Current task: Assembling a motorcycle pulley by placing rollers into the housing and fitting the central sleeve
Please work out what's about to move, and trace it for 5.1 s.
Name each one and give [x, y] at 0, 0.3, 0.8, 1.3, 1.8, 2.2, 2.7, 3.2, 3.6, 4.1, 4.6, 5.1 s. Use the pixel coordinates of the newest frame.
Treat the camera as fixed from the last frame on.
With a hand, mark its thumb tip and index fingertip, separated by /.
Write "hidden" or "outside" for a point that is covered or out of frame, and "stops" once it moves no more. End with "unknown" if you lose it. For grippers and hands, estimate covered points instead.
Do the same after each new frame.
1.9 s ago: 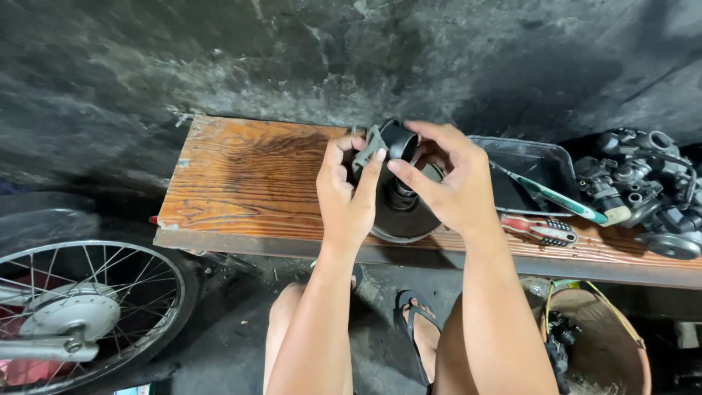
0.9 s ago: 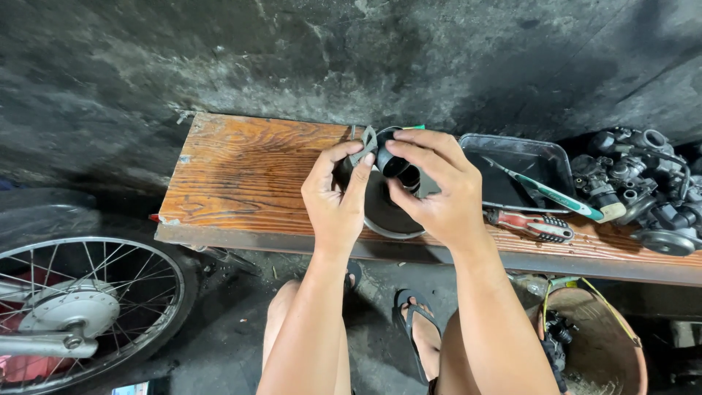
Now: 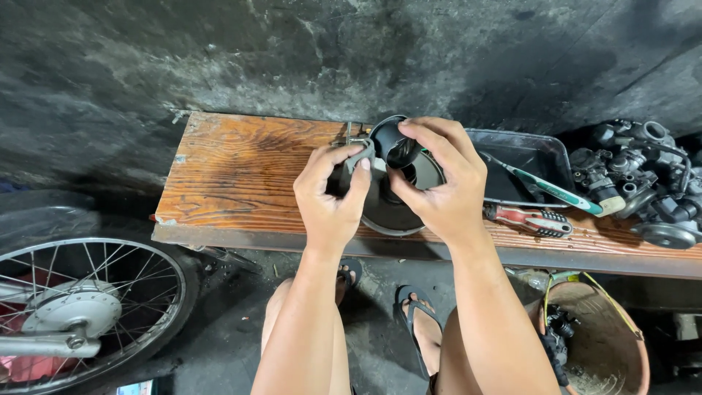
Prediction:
black flanged sleeve: [394, 142] [393, 144] [390, 151] [384, 144] [379, 148] [381, 146] [386, 145] [383, 145] [380, 149] [378, 150] [372, 158] [387, 147]
grey cloth rag: [358, 160] [362, 162] [355, 162] [347, 167] [343, 166] [344, 174] [346, 172] [348, 174] [344, 172] [339, 170] [338, 172] [347, 166]
left hand: [365, 161]/[363, 151] [376, 165]/[375, 154] [366, 157]/[365, 139] [363, 156]/[361, 147] [354, 156]/[350, 150] [362, 159]/[356, 156] [361, 159]/[357, 155] [359, 160]/[358, 155] [359, 158]/[354, 154] [354, 157]/[350, 153] [353, 153]/[351, 152] [338, 151]/[341, 138]
right hand: [392, 157]/[401, 126] [391, 157]/[399, 131] [396, 164]/[392, 141] [378, 161]/[401, 129] [365, 167]/[395, 125] [380, 159]/[389, 136] [377, 158]/[397, 136] [386, 159]/[387, 139] [390, 162]/[373, 149] [367, 161]/[391, 138] [386, 169]/[362, 155] [384, 168]/[400, 125]

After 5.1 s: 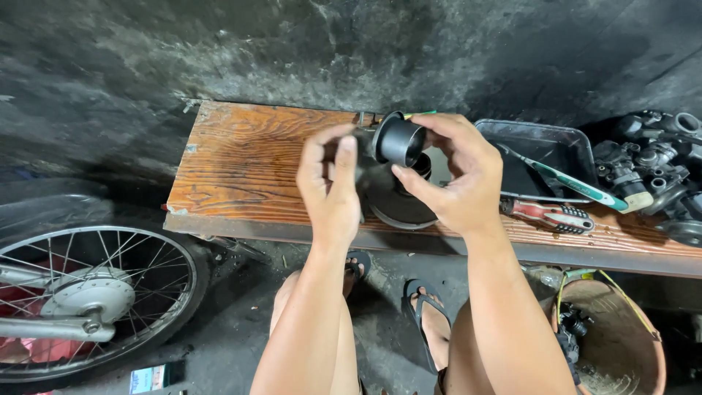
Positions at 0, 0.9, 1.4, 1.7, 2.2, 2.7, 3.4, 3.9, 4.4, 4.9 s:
black flanged sleeve: [399, 140] [398, 145] [408, 158] [408, 157] [415, 131] [360, 134] [344, 139] [375, 146] [374, 144] [408, 167]
grey cloth rag: [358, 160] [370, 178] [374, 166] [371, 163] [374, 195] [363, 174] [435, 141] [408, 139] [418, 170] [442, 144]
left hand: [348, 144]/[352, 131] [395, 181]/[388, 158] [385, 165]/[403, 165] [380, 163]/[406, 159] [365, 164]/[380, 151] [337, 150]/[359, 145] [327, 139]/[348, 133] [378, 155]/[351, 134] [378, 156]/[356, 134] [443, 197]/[420, 150]
right hand: [395, 162]/[414, 118] [398, 164]/[412, 121] [429, 133]/[422, 155] [428, 139]/[423, 153] [420, 135]/[436, 108] [361, 181]/[391, 123] [438, 135]/[449, 127] [391, 178]/[385, 171] [450, 135]/[424, 147] [453, 123]/[443, 112]

